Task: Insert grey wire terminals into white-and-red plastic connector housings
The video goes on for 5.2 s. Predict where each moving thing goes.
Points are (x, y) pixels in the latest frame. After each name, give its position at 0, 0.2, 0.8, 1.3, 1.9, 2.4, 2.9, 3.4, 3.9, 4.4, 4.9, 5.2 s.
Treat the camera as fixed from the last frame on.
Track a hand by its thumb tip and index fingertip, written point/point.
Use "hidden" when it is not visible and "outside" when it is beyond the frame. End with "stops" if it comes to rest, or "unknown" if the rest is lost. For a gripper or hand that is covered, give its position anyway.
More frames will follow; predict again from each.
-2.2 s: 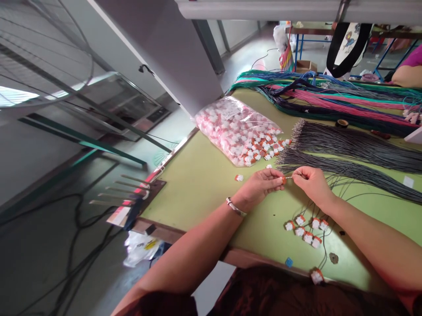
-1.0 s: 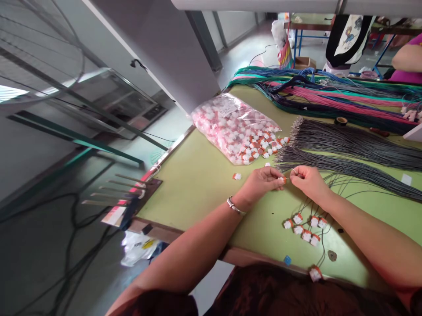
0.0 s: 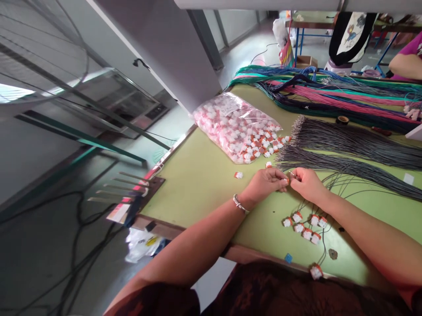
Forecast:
white-and-red connector housing: (286, 182) (284, 187) (281, 221) stops
white-and-red connector housing: (269, 164) (269, 164) (268, 165) (283, 173) (284, 178) (284, 179) (286, 178) (287, 180) (287, 209) stops
small bunch of grey wires: (295, 177) (295, 176) (293, 170) (295, 173) (296, 174) (295, 176) (295, 174) (294, 177) (292, 166) (287, 178) (295, 163) (292, 166)
left hand: (292, 184)/(286, 182) (289, 192)/(285, 190) (270, 170)/(276, 170) (285, 170)/(285, 170) (288, 179)/(286, 175) (290, 182)/(287, 177) (288, 177)/(287, 174) (292, 181)/(288, 178) (288, 189)/(291, 188) (276, 162)/(284, 160) (238, 174)/(243, 168) (246, 173)/(250, 169)
right hand: (290, 181)/(291, 184) (291, 179)/(294, 182) (292, 172)/(288, 173) (294, 175)/(293, 180) (294, 178)/(294, 182) (294, 180)/(294, 184) (293, 178)/(293, 179) (290, 180)/(293, 183) (293, 169)/(291, 164) (287, 178)/(290, 179) (290, 169)/(292, 163) (291, 171)/(289, 169)

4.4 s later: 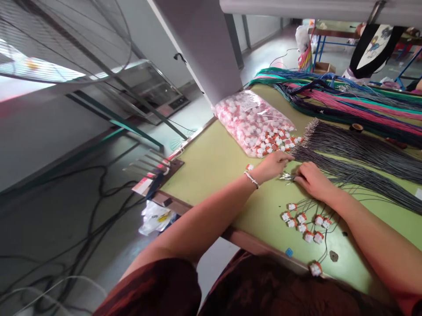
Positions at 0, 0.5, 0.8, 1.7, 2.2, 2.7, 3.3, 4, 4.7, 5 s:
white-and-red connector housing: (250, 167) (248, 165) (254, 167) (288, 168) (289, 170) (289, 166) (293, 164) (298, 167) stops
small bunch of grey wires: (295, 176) (305, 163) (302, 165) (303, 165) (305, 162) (309, 160) (307, 163) (306, 165) (305, 167) (307, 164)
left hand: (286, 160)/(294, 159) (250, 167)/(254, 162) (257, 167)/(261, 164) (293, 165)/(292, 168) (294, 166)/(293, 168) (292, 164)/(292, 161) (292, 164)/(290, 163) (298, 172)/(294, 170) stops
right hand: (295, 177)/(298, 178) (300, 168)/(301, 163) (300, 170)/(299, 168) (299, 168)/(299, 171) (299, 165)/(298, 165) (302, 162)/(303, 167) (301, 166)/(305, 173) (298, 169)/(301, 175) (300, 171)/(302, 175) (302, 170)/(306, 173)

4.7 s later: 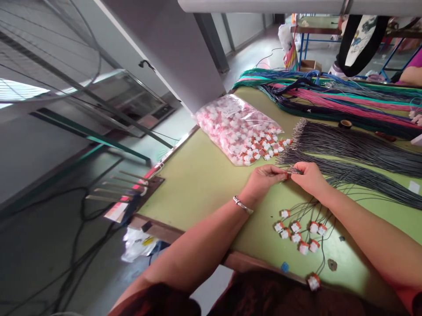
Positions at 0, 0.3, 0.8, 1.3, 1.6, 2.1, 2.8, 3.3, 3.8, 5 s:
white-and-red connector housing: (287, 176) (288, 175) (286, 175) (287, 176) (287, 177) (277, 201) stops
white-and-red connector housing: hidden hidden hidden hidden hidden hidden (264, 158) (281, 173) stops
small bunch of grey wires: (297, 171) (298, 168) (298, 169) (296, 171) (295, 173) (288, 175) (291, 164) (298, 164) (299, 167) (297, 169)
left hand: (288, 176)/(284, 174) (289, 176)/(284, 175) (287, 176)/(284, 174) (289, 177)/(284, 175) (288, 178)/(284, 176) (269, 175)/(272, 179) (267, 161)/(268, 154) (282, 171)/(283, 167) (281, 168)/(281, 168) (282, 168)/(279, 171)
right hand: (292, 176)/(294, 179) (293, 174)/(298, 177) (292, 173)/(294, 177) (292, 174)/(290, 176) (290, 175)/(291, 178) (289, 179)/(290, 181) (289, 166)/(293, 170) (292, 167)/(294, 171) (294, 172)/(294, 172) (292, 173)/(292, 173)

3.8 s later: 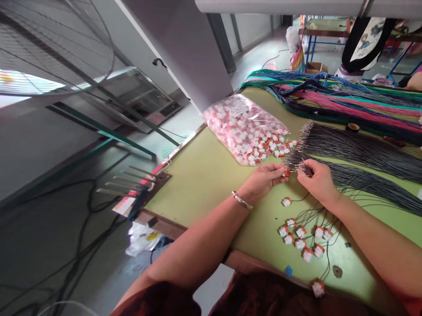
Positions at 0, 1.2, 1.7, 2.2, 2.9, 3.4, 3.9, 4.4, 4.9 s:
white-and-red connector housing: (286, 173) (285, 175) (287, 176) (287, 175) (287, 175) (288, 177) (289, 179) (280, 196) (280, 196)
small bunch of grey wires: (306, 169) (304, 172) (302, 175) (300, 169) (302, 176) (301, 177) (299, 178) (299, 167) (303, 166)
left hand: (287, 170)/(287, 170) (288, 169)/(285, 173) (289, 170)/(286, 174) (289, 170)/(284, 171) (289, 171)/(285, 175) (291, 172)/(286, 174) (292, 175)/(288, 176) (279, 160)/(277, 155) (276, 161)/(277, 160)
right hand: (300, 174)/(300, 175) (298, 175)/(298, 176) (297, 179)/(295, 177) (293, 174)/(296, 176) (298, 180)/(297, 179) (297, 182)/(296, 181) (293, 181)/(294, 181) (295, 169)/(297, 171) (297, 171)/(298, 174)

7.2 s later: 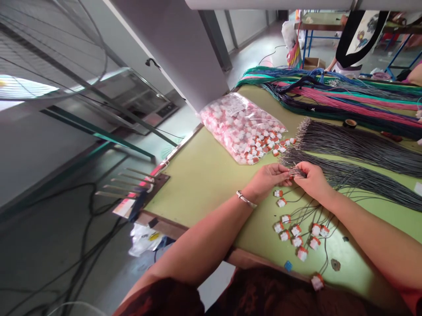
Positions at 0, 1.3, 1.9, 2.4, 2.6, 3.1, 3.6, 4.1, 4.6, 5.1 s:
white-and-red connector housing: (290, 176) (289, 174) (280, 199) (281, 193) stops
white-and-red connector housing: hidden hidden hidden hidden (282, 151) (285, 168) (287, 170) stops
small bunch of grey wires: (299, 173) (299, 174) (299, 162) (298, 162) (296, 162) (302, 167) (300, 170) stops
left hand: (294, 174)/(290, 174) (292, 173)/(290, 173) (279, 188)/(280, 187) (275, 154)/(279, 155) (275, 156)/(279, 156) (285, 168)/(286, 163) (288, 174)/(287, 169) (288, 173)/(286, 169) (289, 172)/(286, 169) (292, 174)/(286, 171)
right hand: (296, 177)/(295, 176) (293, 178)/(293, 178) (293, 166)/(295, 170) (296, 166)/(296, 171) (296, 166)/(295, 170) (297, 170)/(299, 174) (296, 174)/(297, 176) stops

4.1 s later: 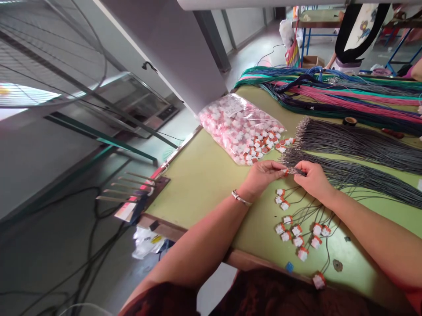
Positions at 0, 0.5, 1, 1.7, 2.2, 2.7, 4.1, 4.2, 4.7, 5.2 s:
white-and-red connector housing: (286, 171) (287, 173) (288, 171) (288, 172) (281, 186) stops
white-and-red connector housing: hidden hidden hidden hidden hidden hidden (283, 163) (286, 168) (287, 172) (286, 172)
small bunch of grey wires: (299, 171) (299, 170) (298, 171) (298, 171) (300, 159) (302, 162) (300, 166) (299, 166) (300, 169) (297, 168)
left hand: (288, 173)/(285, 169) (288, 172)/(285, 169) (291, 174)/(285, 171) (292, 174)/(286, 171) (284, 150)/(289, 151) (280, 149)/(285, 145) (285, 165)/(283, 159) (289, 168)/(288, 164) (289, 170)/(290, 167) (288, 170)/(287, 170)
right hand: (295, 176)/(294, 176) (295, 174)/(295, 176) (294, 175)/(293, 174) (293, 176)/(293, 176) (296, 163)/(295, 171) (296, 164)/(298, 165) (296, 169)/(299, 173) (297, 170)/(300, 174) (296, 173)/(300, 177) (295, 171)/(300, 178)

